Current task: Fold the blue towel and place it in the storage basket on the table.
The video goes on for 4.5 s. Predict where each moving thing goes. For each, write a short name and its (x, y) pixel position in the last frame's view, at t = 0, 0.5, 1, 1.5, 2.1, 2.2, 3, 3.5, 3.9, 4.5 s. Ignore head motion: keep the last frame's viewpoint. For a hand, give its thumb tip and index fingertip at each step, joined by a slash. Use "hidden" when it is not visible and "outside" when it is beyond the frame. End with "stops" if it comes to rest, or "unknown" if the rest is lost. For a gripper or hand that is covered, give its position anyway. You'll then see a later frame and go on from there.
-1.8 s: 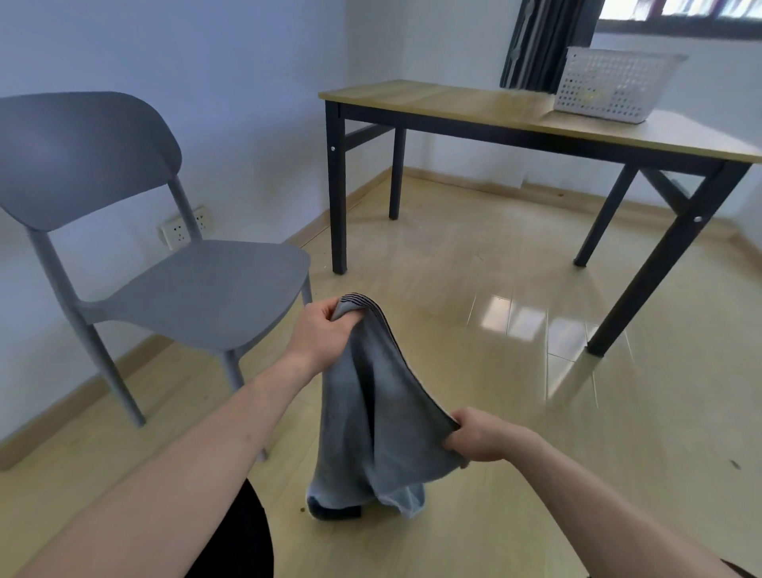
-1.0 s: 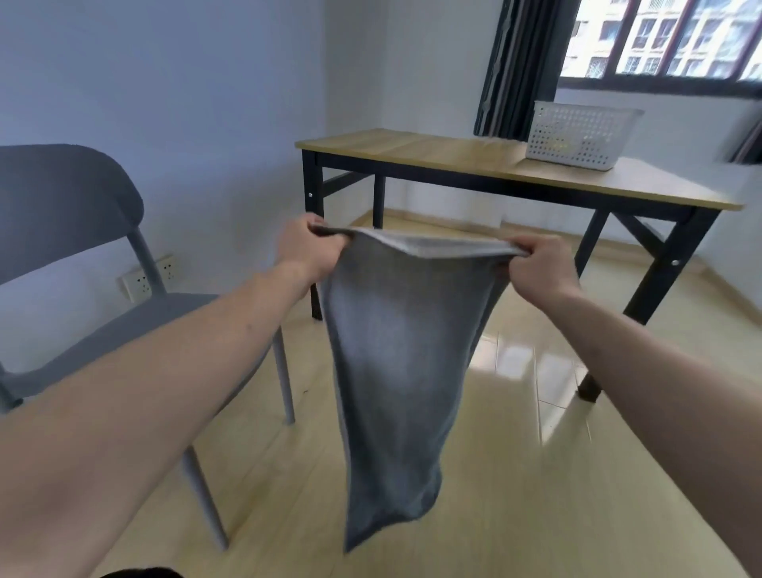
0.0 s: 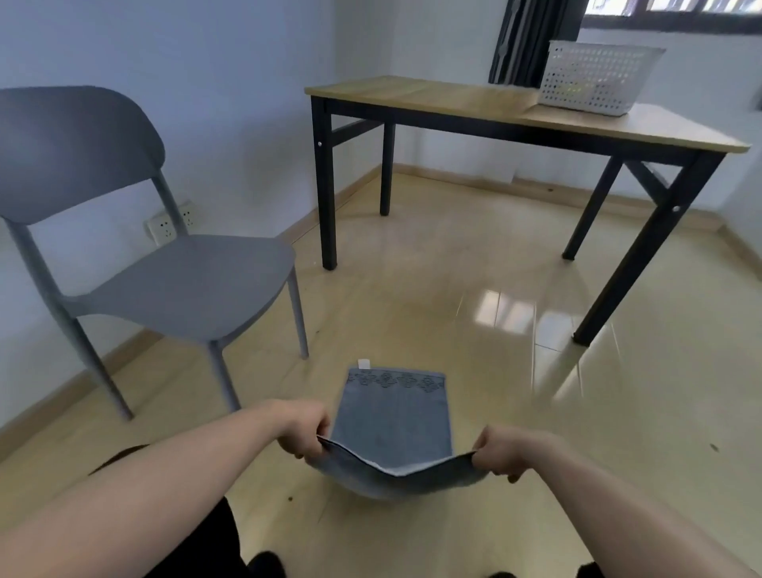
blue towel: (393, 439) (392, 487) (388, 471) (391, 466) (392, 468) (392, 468) (391, 421) (392, 435) (392, 442) (399, 446)
left hand: (314, 453)/(316, 452) (336, 447)/(333, 444) (331, 405)/(340, 405) (343, 399)/(344, 402) (341, 395)/(336, 397) (342, 399)/(335, 395) (349, 367)/(355, 363) (331, 432)/(342, 430) (362, 450)/(362, 440) (384, 462)/(385, 442)
right hand: (481, 458)/(481, 471) (471, 450)/(461, 457) (449, 409)/(446, 414) (443, 404)/(442, 403) (435, 397)/(441, 400) (435, 397)/(441, 397) (449, 378)/(443, 375) (455, 453)/(447, 447) (446, 454)/(453, 449) (441, 443)/(444, 446)

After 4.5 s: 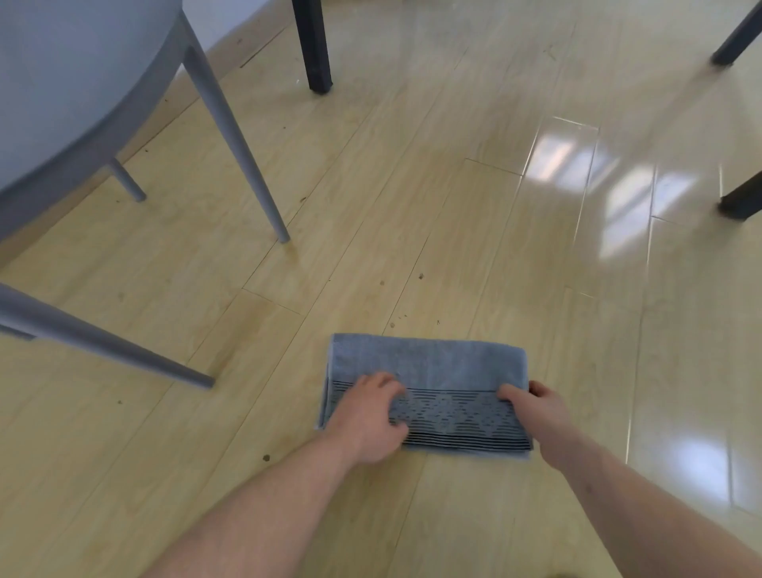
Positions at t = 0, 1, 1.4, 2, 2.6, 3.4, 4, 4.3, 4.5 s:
blue towel: (429, 393) (403, 397) (415, 406) (416, 366) (406, 381) (405, 379) (480, 321) hidden hidden
left hand: (405, 422)/(406, 384) (337, 366)/(337, 363) (381, 380)/(366, 341) (380, 342)/(392, 329) (368, 398)/(379, 388) (383, 378)/(358, 364) (426, 307)/(422, 290) unknown
right hand: (500, 393)/(502, 393) (405, 376)/(399, 363) (435, 361)/(453, 337) (460, 345)/(452, 332) (432, 415)/(435, 402) (418, 392)/(443, 381) (534, 328)/(553, 292) unknown

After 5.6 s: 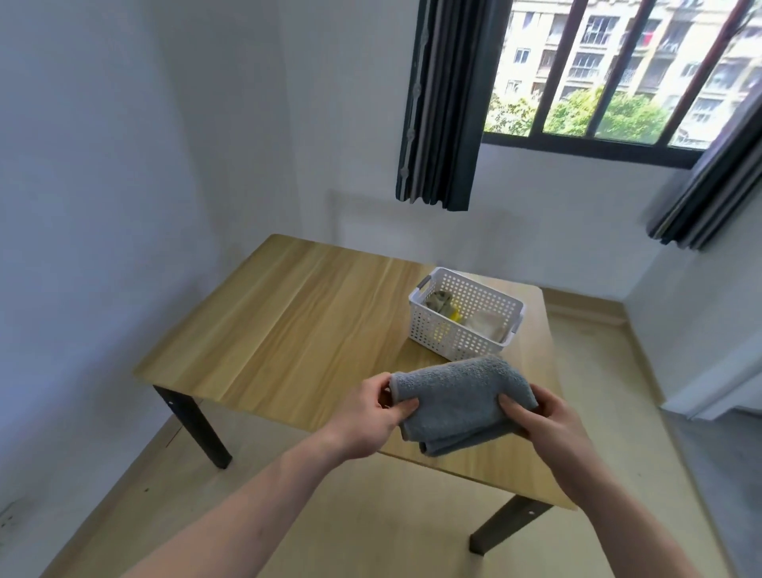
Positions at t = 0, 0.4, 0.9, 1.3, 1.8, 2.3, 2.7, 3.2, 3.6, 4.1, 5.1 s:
blue towel: (460, 403) (527, 318) (510, 266) (493, 276) (486, 285) (483, 285) (479, 285) (476, 281) (484, 288) (498, 291) (504, 291)
left hand: (416, 400)/(414, 392) (473, 356)/(459, 353) (477, 305)/(462, 303) (464, 318)/(454, 309) (462, 321)/(457, 311) (472, 321)/(470, 313) (472, 322)/(468, 318) (449, 303)/(450, 296) (480, 320)/(456, 319) (498, 329)/(469, 311) (487, 325)/(497, 324)
right hand: (498, 395)/(497, 385) (525, 330)/(521, 322) (511, 280)/(506, 275) (499, 290)/(493, 289) (495, 306)/(493, 301) (485, 316)/(481, 310) (482, 318)/(474, 308) (471, 311)/(480, 307) (502, 304)/(497, 295) (517, 315)/(531, 309) (508, 321)/(502, 315)

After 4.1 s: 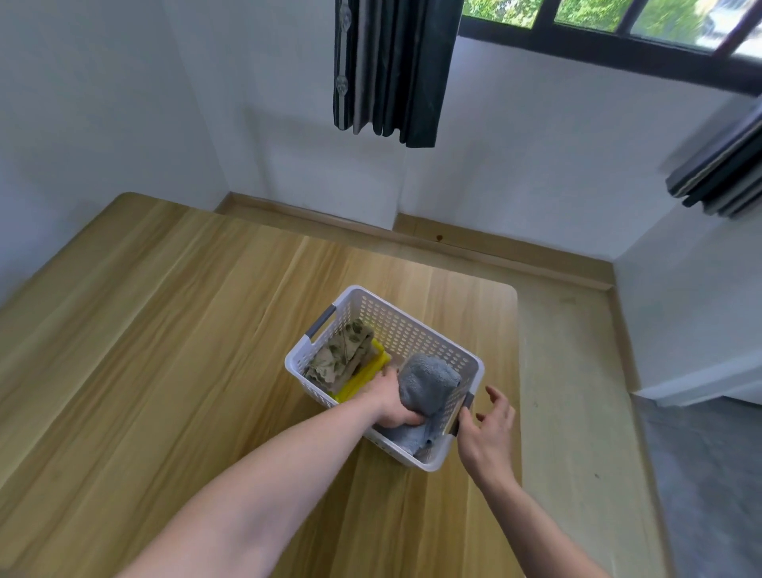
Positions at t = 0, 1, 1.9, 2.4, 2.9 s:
blue towel: (424, 397) (431, 411) (425, 407) stops
white perforated storage basket: (386, 377) (386, 377) (395, 378) (400, 369) (438, 334)
left hand: (429, 422)/(394, 365) (413, 412)/(433, 400) (345, 368)/(349, 340) (344, 397)/(321, 334) (396, 348)/(359, 302)
right hand: (463, 403)/(488, 386) (446, 417)/(439, 395) (430, 431)/(460, 383) (424, 433)/(470, 390) (472, 381)/(506, 341)

